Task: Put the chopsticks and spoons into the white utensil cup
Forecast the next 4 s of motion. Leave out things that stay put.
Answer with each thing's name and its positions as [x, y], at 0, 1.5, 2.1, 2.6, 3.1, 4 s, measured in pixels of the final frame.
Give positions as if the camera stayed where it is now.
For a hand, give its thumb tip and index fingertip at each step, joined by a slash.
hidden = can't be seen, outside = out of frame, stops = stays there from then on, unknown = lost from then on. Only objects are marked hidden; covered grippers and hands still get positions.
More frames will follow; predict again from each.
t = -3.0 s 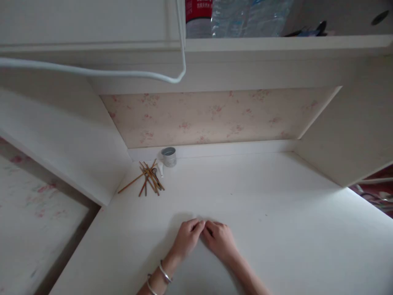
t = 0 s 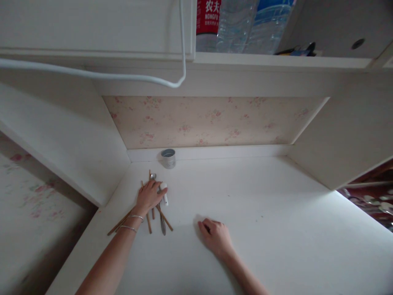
white utensil cup: [168, 158] [172, 170] [203, 210] stops
long thin metal spoon: [152, 179] [141, 211] stops
wide-handled metal spoon: [162, 220] [161, 247] stops
white ceramic spoon: [165, 193] [162, 210] stops
wooden chopstick: [147, 215] hidden [133, 219] [133, 219] [142, 236] [204, 183]
wooden chopstick: [164, 216] [163, 248] stops
wooden chopstick: [123, 220] [121, 238] stops
left hand: [165, 189]/[162, 184] [142, 203]/[146, 201] [163, 225]/[167, 225] [136, 227]/[134, 234] [143, 223]/[141, 232] [204, 184]/[204, 184]
right hand: [201, 222]/[203, 232] [174, 168]/[174, 167] [210, 218]/[208, 215] [212, 223]/[209, 214] [222, 225]/[221, 220] [221, 222]/[219, 219]

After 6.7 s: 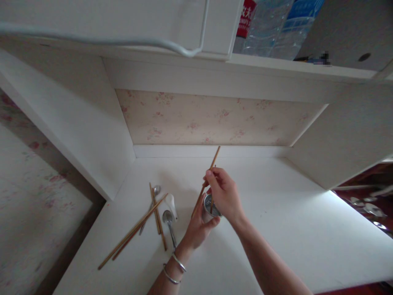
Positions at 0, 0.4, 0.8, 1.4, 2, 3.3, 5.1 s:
wooden chopstick: [206, 180] [227, 178] [220, 189] [216, 189] [217, 190] [217, 194] [217, 194]
wooden chopstick: [133, 231] [133, 231] [133, 231] [133, 231] [133, 231] [133, 231] [210, 178]
right hand: [207, 173]/[204, 175] [229, 172]/[226, 174] [221, 183]/[217, 184] [219, 185]/[214, 186] [220, 185]/[214, 189] [215, 226]/[217, 201] [215, 226]/[218, 200]

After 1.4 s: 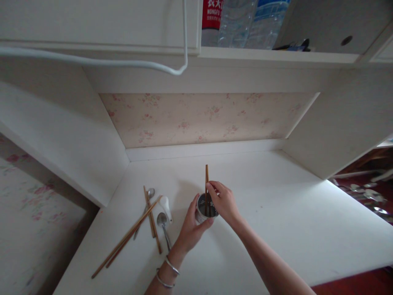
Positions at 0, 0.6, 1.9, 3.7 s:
wooden chopstick: [126, 237] [126, 237] [126, 237] [201, 178]
left hand: [211, 218]/[198, 195] [212, 219]/[200, 195] [210, 229]/[205, 201] [203, 180]/[202, 180]
right hand: [209, 184]/[205, 186] [210, 184]/[206, 188] [207, 226]/[209, 200] [207, 226]/[210, 199]

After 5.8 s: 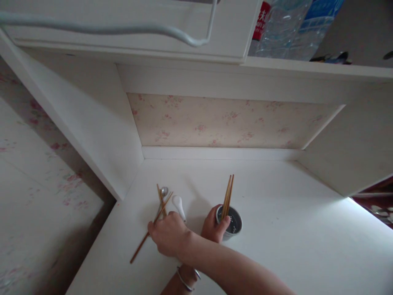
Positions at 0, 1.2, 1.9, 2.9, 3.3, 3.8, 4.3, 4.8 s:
wooden chopstick: [151, 229] [239, 174] [233, 197] [236, 202] [236, 202] hidden hidden hidden
left hand: [228, 217]/[225, 208] [228, 218]/[226, 204] [220, 211]/[226, 204] [214, 209]/[217, 205] [171, 210]/[167, 218] [172, 211]/[167, 218] [177, 207]/[169, 216] [173, 206]/[166, 216]
right hand: [157, 237]/[154, 231] [235, 194]/[244, 177] [237, 200]/[232, 200] [236, 242]/[231, 207] [236, 238]/[229, 209] stops

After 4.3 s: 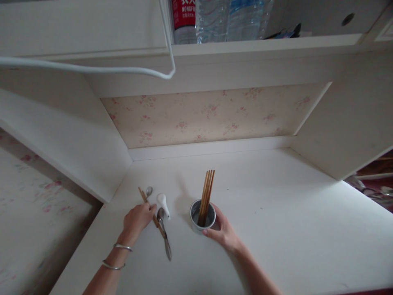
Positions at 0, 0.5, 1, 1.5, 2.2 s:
wooden chopstick: [154, 217] [154, 217] [153, 215] [147, 214] [177, 174]
left hand: [157, 205]/[151, 214] [154, 204]/[149, 214] [152, 205]/[149, 214] [150, 201]/[148, 209] [177, 173]/[179, 172]

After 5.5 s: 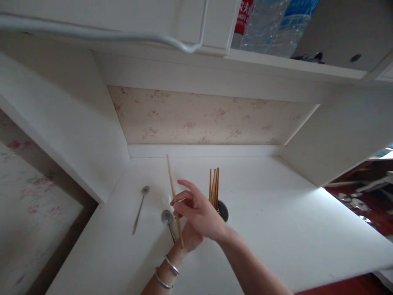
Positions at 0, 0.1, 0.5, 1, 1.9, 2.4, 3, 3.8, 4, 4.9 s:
white utensil cup: hidden [210, 216] [216, 216] [216, 216] [218, 216] [218, 218] [220, 218] [221, 219] [221, 218] hidden
long thin metal spoon: [141, 208] [141, 208] [141, 208] [141, 208] [141, 208] [143, 209] [218, 193] [212, 202] [210, 200] [210, 200]
wooden chopstick: [175, 201] [201, 191] [230, 187] [218, 195] hidden hidden hidden hidden hidden hidden
right hand: [175, 205]/[177, 184] [202, 195]/[200, 180] [232, 188]/[229, 189] [220, 199]/[217, 200] [217, 232]/[219, 200] [218, 235]/[221, 201] [223, 236]/[221, 200] [220, 235]/[220, 201] [222, 234]/[217, 203] [171, 238]/[172, 229]

